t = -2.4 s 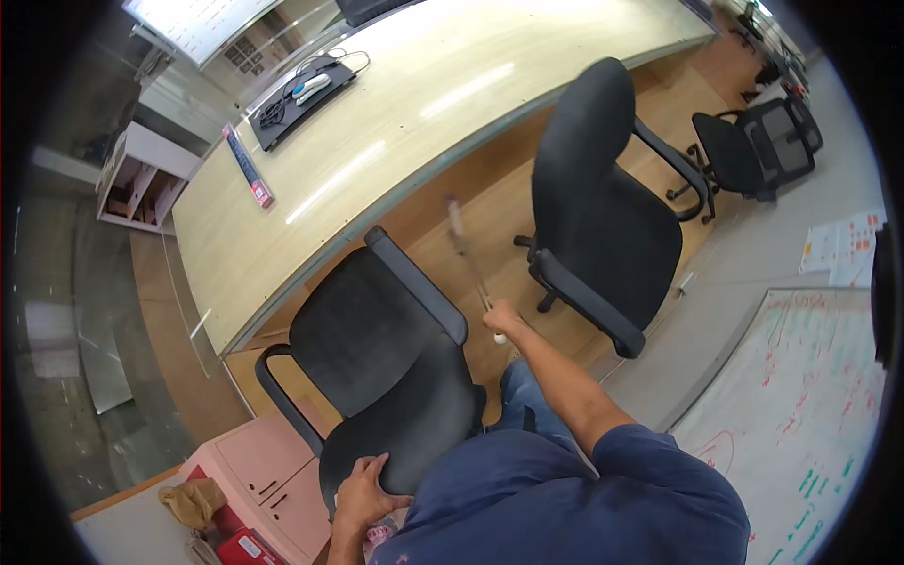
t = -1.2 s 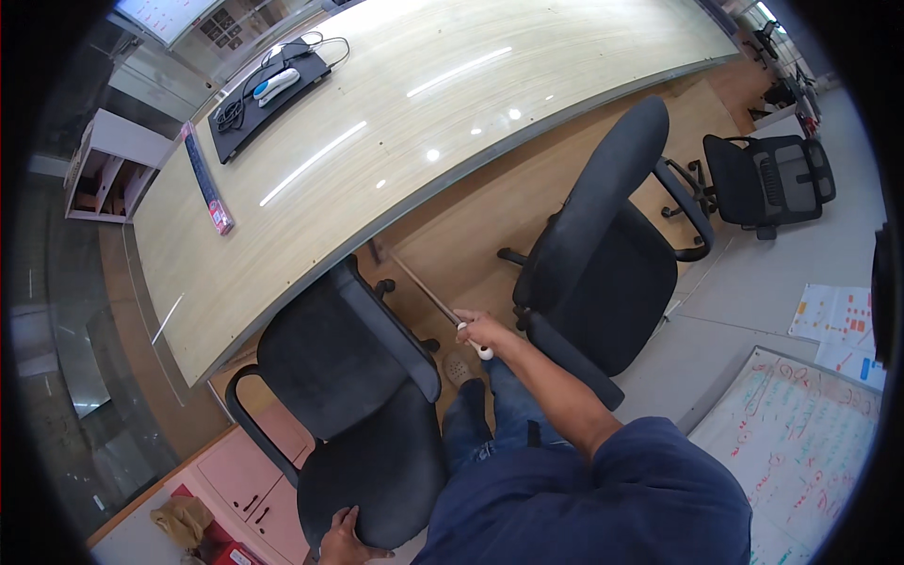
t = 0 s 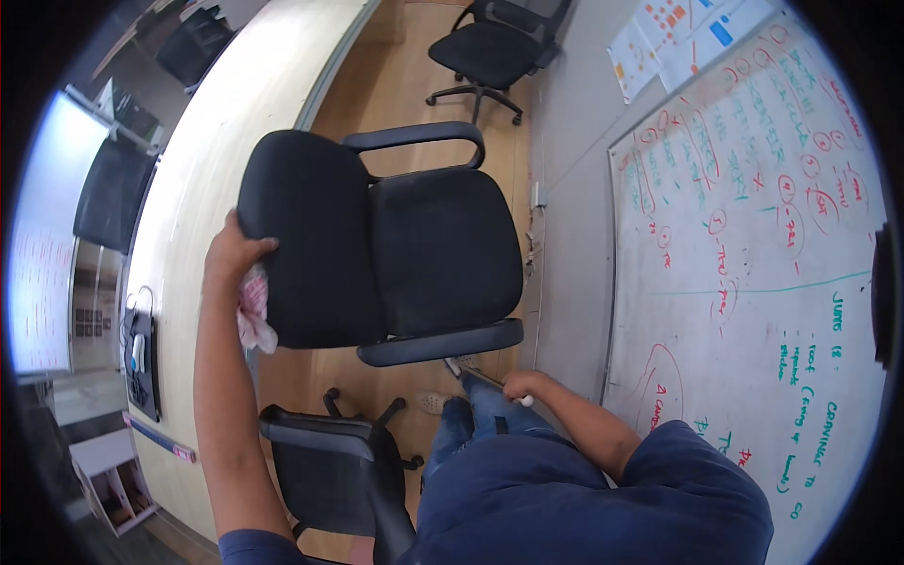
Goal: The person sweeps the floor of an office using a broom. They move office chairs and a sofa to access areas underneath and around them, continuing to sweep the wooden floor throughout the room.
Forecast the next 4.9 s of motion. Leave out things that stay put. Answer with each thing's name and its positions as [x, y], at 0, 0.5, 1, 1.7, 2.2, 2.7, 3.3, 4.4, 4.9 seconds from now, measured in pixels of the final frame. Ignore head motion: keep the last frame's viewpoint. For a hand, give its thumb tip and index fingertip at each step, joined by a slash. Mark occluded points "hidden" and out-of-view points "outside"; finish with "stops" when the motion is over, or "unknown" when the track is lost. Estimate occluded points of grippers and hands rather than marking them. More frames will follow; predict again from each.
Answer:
broom with blue bristles: [483, 379] [511, 352] [567, 310] [555, 253] [541, 359] [534, 366] [535, 453] [486, 278] [537, 166]
crumpled white and red plastic bag: [254, 311] [317, 452] [336, 436] [397, 465] [461, 374] [457, 317] [418, 302] [431, 292] [465, 254]
black padded office chair: [379, 247] [381, 295] [424, 288] [428, 274] [447, 259] [411, 252] [393, 241] [403, 220] [429, 153]
left hand: [271, 237]/[235, 214] [301, 374]/[278, 381] [394, 404]/[372, 337] [459, 409]/[414, 354] [535, 343]/[536, 266] [524, 258]/[514, 182] [481, 243]/[475, 170] [485, 242]/[476, 166] [492, 237]/[468, 168]
right hand: [508, 398]/[510, 397] [528, 357]/[533, 362] [546, 308]/[548, 312] [539, 263]/[541, 267] [546, 373]/[550, 370] [562, 438]/[566, 430] [520, 447]/[519, 450] [510, 309]/[511, 309] [545, 208]/[548, 211]

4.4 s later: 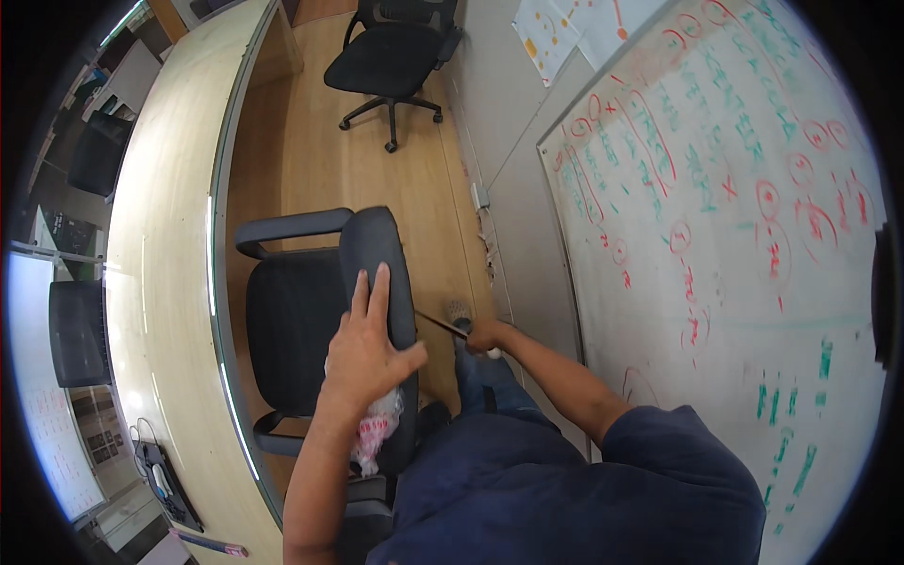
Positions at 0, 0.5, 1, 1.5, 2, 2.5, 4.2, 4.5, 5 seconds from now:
broom with blue bristles: [444, 325] [467, 179] [458, 232] [442, 166] [375, 214] [393, 153] [320, 108] [311, 89] [261, 214]
crumpled white and red plastic bag: [376, 428] [390, 406] [381, 390] [376, 429] [380, 423] [457, 354] [328, 219] [296, 177] [266, 148]
black padded office chair: [332, 332] [327, 276] [314, 284] [314, 279] [305, 282] [296, 238] [260, 202] stops
left hand: [415, 350]/[379, 268] [420, 346]/[373, 270] [410, 320]/[354, 249] [415, 369]/[360, 297] [411, 348]/[348, 295] [427, 312]/[356, 310] [304, 214]/[301, 248] [283, 169]/[278, 193] [328, 190]/[334, 208]
right hand: [475, 351]/[477, 347] [487, 224]/[491, 225] [492, 245]/[499, 247] [462, 169]/[467, 169] [421, 209]/[429, 211] [424, 138]/[429, 140] [357, 88]/[365, 89] [346, 89]/[351, 89] [278, 198]/[280, 203]

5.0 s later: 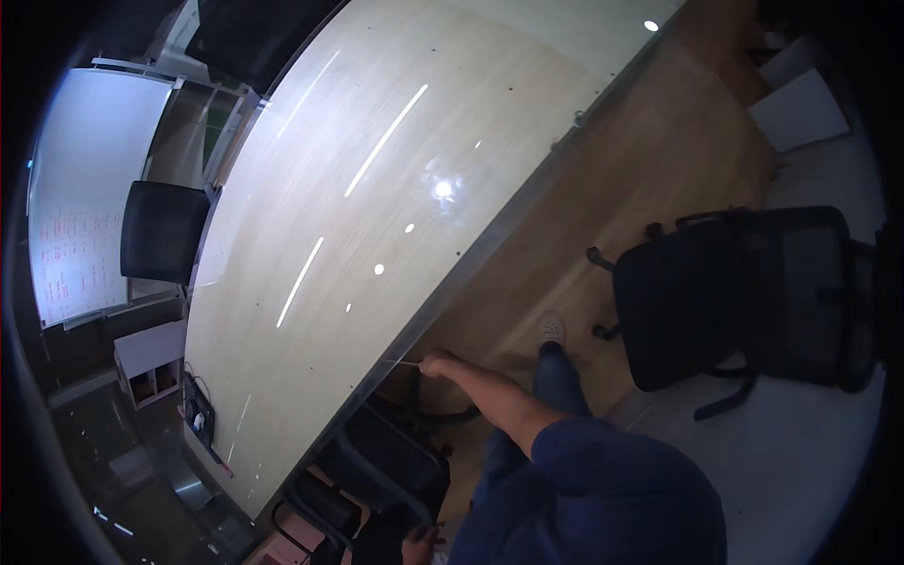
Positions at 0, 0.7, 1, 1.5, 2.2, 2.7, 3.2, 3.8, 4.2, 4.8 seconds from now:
broom with blue bristles: [400, 362] [670, 198] [537, 217] [531, 220] [534, 169] [521, 118] [588, 161] [584, 126] [650, 138] [706, 133]
crumpled white and red plastic bag: [407, 507] [407, 418] [474, 197] [498, 167] [498, 160] [520, 150] [519, 150] [513, 154] [512, 155] [506, 160]
left hand: [434, 530]/[430, 527] [412, 337]/[399, 318] [501, 128]/[489, 115] [531, 101]/[519, 100] [519, 99]/[506, 102] [515, 93]/[503, 98] [519, 96]/[509, 101] [520, 98]/[511, 103] stops
right hand: [428, 362]/[428, 359] [662, 248]/[662, 254] [554, 279]/[558, 280] [543, 237]/[547, 247] [545, 208]/[541, 210] [528, 135]/[524, 138] [616, 217]/[619, 227] [591, 144]/[587, 155] [680, 191]/[682, 209] [731, 203]/[732, 213]

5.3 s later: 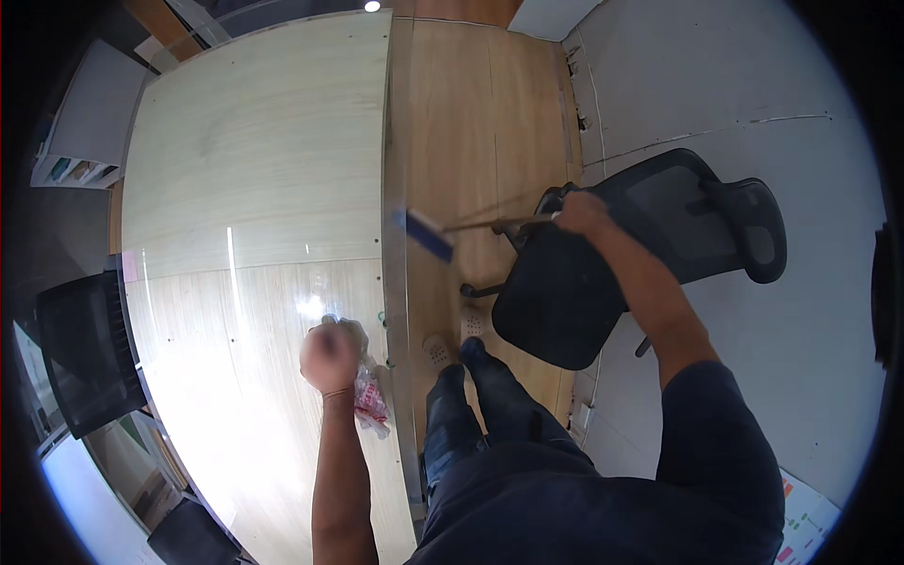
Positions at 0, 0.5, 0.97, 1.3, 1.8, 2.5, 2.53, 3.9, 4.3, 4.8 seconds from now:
broom with blue bristles: [487, 225] [536, 165] [510, 315] [540, 402] [593, 437] hidden hidden [582, 468] [591, 413] [611, 346]
crumpled white and red plastic bag: [370, 398] [372, 399] [359, 393] [345, 383] [616, 402] [730, 301] [731, 307] [557, 543] [538, 550] [548, 546]
black mesh office chair with headrest: [607, 268] [607, 268] [607, 268] [607, 268] [607, 268] [608, 227] [614, 227] [510, 369] [490, 375] [487, 373]
left hand: [338, 327]/[331, 336] [340, 324]/[334, 333] [331, 321]/[322, 329] [326, 315]/[315, 324] [660, 341]/[649, 326] [764, 280]/[760, 253] [763, 287]/[760, 259] [592, 501]/[573, 512] [560, 514]/[541, 516] [549, 516]/[536, 523]
right hand: [560, 218]/[571, 211] [569, 204]/[573, 206] [565, 398]/[571, 399] [580, 461]/[587, 461] [608, 500]/[612, 503] [612, 485]/[613, 487] [614, 481]/[615, 483] [584, 501]/[581, 506] [591, 410]/[593, 415] [613, 356]/[614, 360]

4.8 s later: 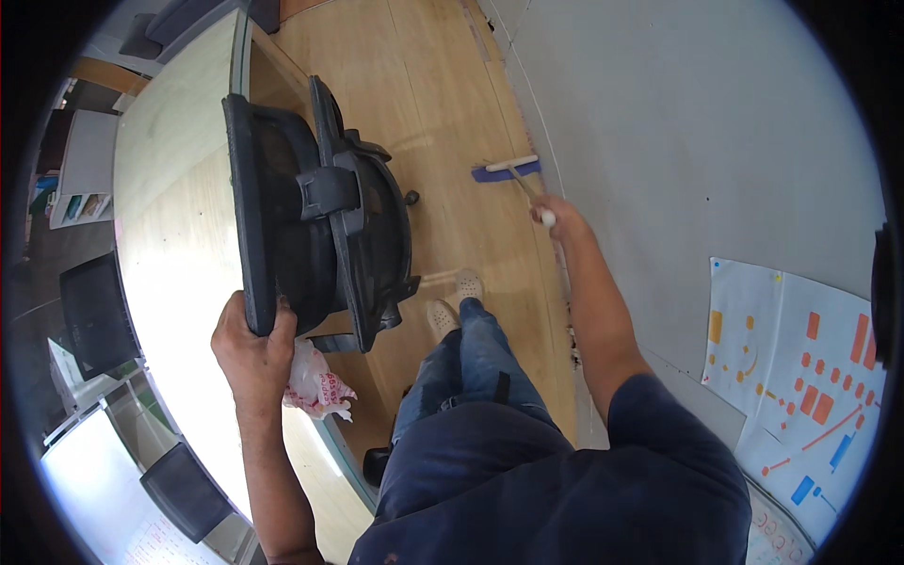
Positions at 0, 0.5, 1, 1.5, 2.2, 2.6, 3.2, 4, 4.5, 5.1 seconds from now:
broom with blue bristles: [523, 186] [545, 347] [489, 196] [491, 94] [456, 132] [461, 46] [315, 86] outside [261, 3] outside
crumpled white and red plastic bag: [318, 384] [327, 384] [343, 372] [395, 392] [471, 399] [471, 355] [377, 197] [281, 24] [216, 34] [222, 21]
black mesh office chair with headrest: [332, 219] [336, 215] [337, 217] [329, 247] [346, 262] stops
left hand: [279, 305]/[265, 315] [295, 299]/[270, 307] [308, 299]/[287, 306] [314, 347]/[274, 352] [446, 357]/[452, 364] [452, 317]/[450, 324] [525, 216]/[517, 230] [268, 29]/[267, 27] [214, 35]/[211, 39] [223, 15]/[219, 25]
right hand: [532, 199]/[535, 204] [561, 363]/[562, 366] [495, 189]/[499, 190] [496, 95]/[503, 93] [505, 141]/[501, 143] [498, 53]/[492, 55] [338, 85]/[338, 88] outside [273, 1]/[275, 5] outside

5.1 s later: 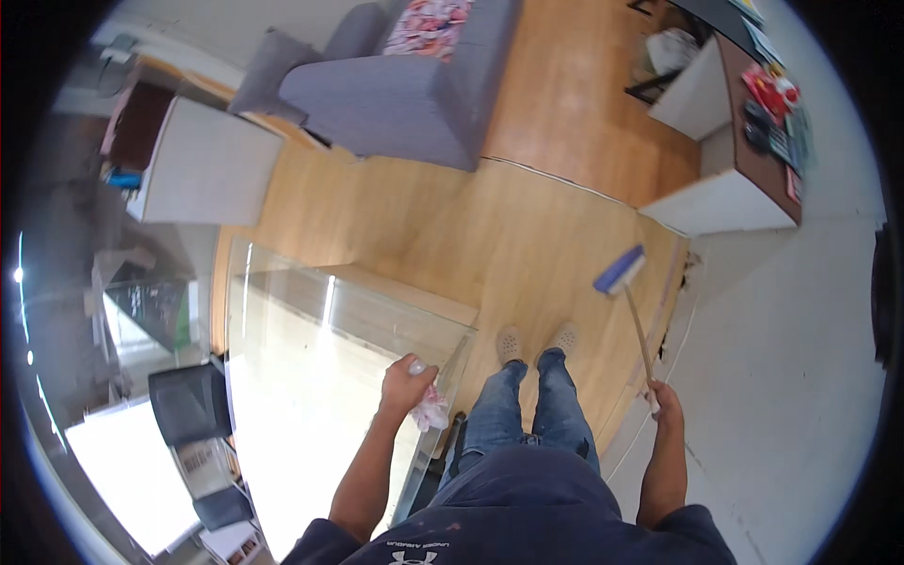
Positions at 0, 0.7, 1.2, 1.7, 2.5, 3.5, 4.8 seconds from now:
broom with blue bristles: [638, 329] [600, 270] [695, 340] [701, 319] [684, 294] [622, 430] [665, 388]
crumpled white and red plastic bag: [429, 405] [460, 408] [479, 327] [536, 145] [588, 130] [598, 207] [591, 186]
left hand: [432, 368]/[422, 371] [468, 369]/[459, 373] [505, 296]/[498, 299] [564, 131]/[559, 130] [614, 133]/[607, 131] [624, 210]/[616, 207] [618, 190]/[608, 190]
right hand: [649, 381]/[645, 385] [601, 305]/[599, 305] [674, 372]/[673, 367] [674, 340]/[676, 338] [665, 308]/[660, 310] [588, 446]/[591, 441] [648, 381]/[647, 380]

